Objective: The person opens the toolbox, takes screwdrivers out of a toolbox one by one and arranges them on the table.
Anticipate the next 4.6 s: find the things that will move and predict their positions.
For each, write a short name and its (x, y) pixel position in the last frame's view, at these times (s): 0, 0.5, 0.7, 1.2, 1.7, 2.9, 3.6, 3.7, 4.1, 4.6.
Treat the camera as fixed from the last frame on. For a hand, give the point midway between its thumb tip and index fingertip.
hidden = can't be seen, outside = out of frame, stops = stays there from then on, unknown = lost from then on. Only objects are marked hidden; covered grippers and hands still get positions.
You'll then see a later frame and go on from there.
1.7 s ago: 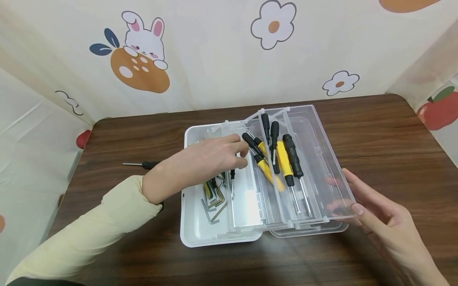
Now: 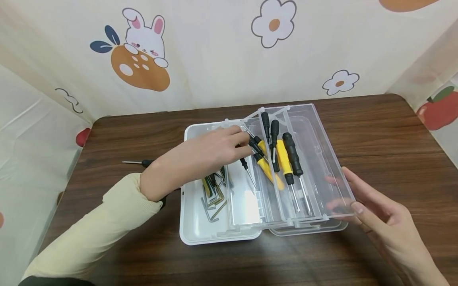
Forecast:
black-handled screwdriver: (243, 162) (222, 157) (209, 155) (167, 155) (148, 165) (150, 175) (152, 178) stops
left hand: (241, 159) (212, 153) (195, 153) (161, 158) (144, 170) (146, 176) (169, 167) (174, 166) (195, 170) (210, 172)

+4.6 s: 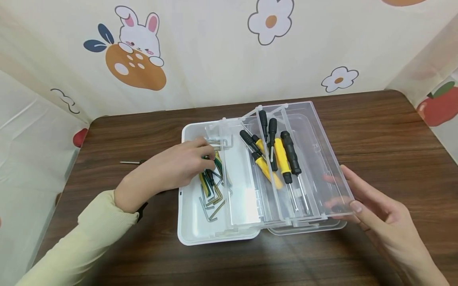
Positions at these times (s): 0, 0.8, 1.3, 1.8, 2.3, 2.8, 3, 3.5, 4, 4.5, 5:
small black-handled screwdriver: (210, 175) (209, 176) (206, 176) (195, 166) (159, 155) (142, 166) (141, 169) (139, 172) stops
left hand: (208, 172) (213, 178) (211, 175) (188, 162) (152, 156) (136, 169) (135, 172) (134, 176) (138, 170) (165, 151) (198, 143)

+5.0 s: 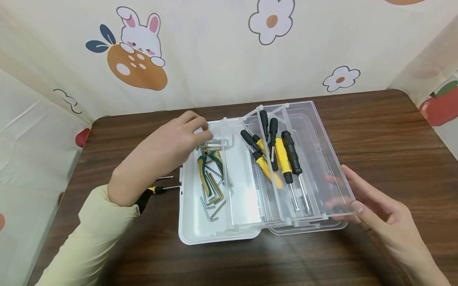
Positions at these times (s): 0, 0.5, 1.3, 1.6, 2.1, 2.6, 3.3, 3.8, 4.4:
yellow-handled screwdriver: (263, 165) (263, 165) (263, 174) (262, 177) (258, 185) (256, 182) (220, 159) (178, 157) (147, 168)
left hand: (199, 143) (241, 157) (257, 174) (259, 176) (257, 181) (252, 178) (215, 161) (179, 161) (151, 171)

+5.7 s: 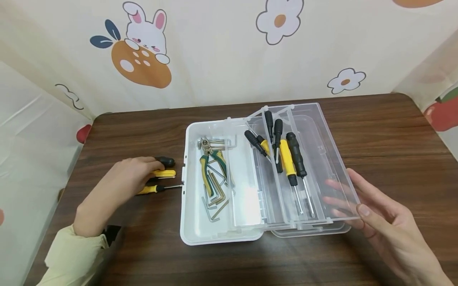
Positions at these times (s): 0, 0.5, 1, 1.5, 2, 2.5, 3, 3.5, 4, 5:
black-handled screwdriver: (256, 144) (256, 144) (256, 144) (256, 144) (256, 144) (256, 144) (259, 147) (255, 148) (251, 147) (192, 145)
left hand: (155, 176) (155, 177) (162, 168) (183, 157) (222, 148) (248, 146) (255, 147) (257, 147) (244, 144) (183, 146)

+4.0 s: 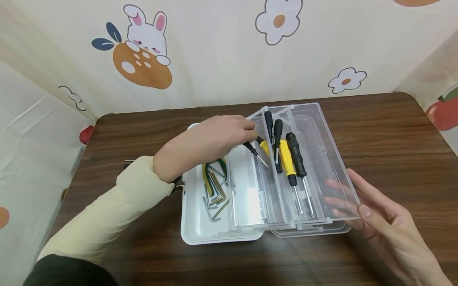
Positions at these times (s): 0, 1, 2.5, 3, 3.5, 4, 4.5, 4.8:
black-handled screwdriver: (250, 147) (193, 145) (150, 168) (150, 167) (154, 168) (154, 168) hidden hidden
left hand: (244, 144) (183, 147) (141, 169) (141, 167) (160, 158) (191, 139) (228, 126) (250, 118)

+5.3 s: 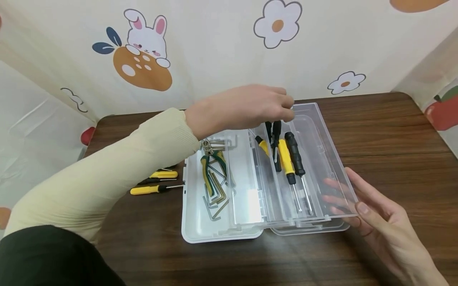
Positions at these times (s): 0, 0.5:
left hand: (277, 119) (278, 129)

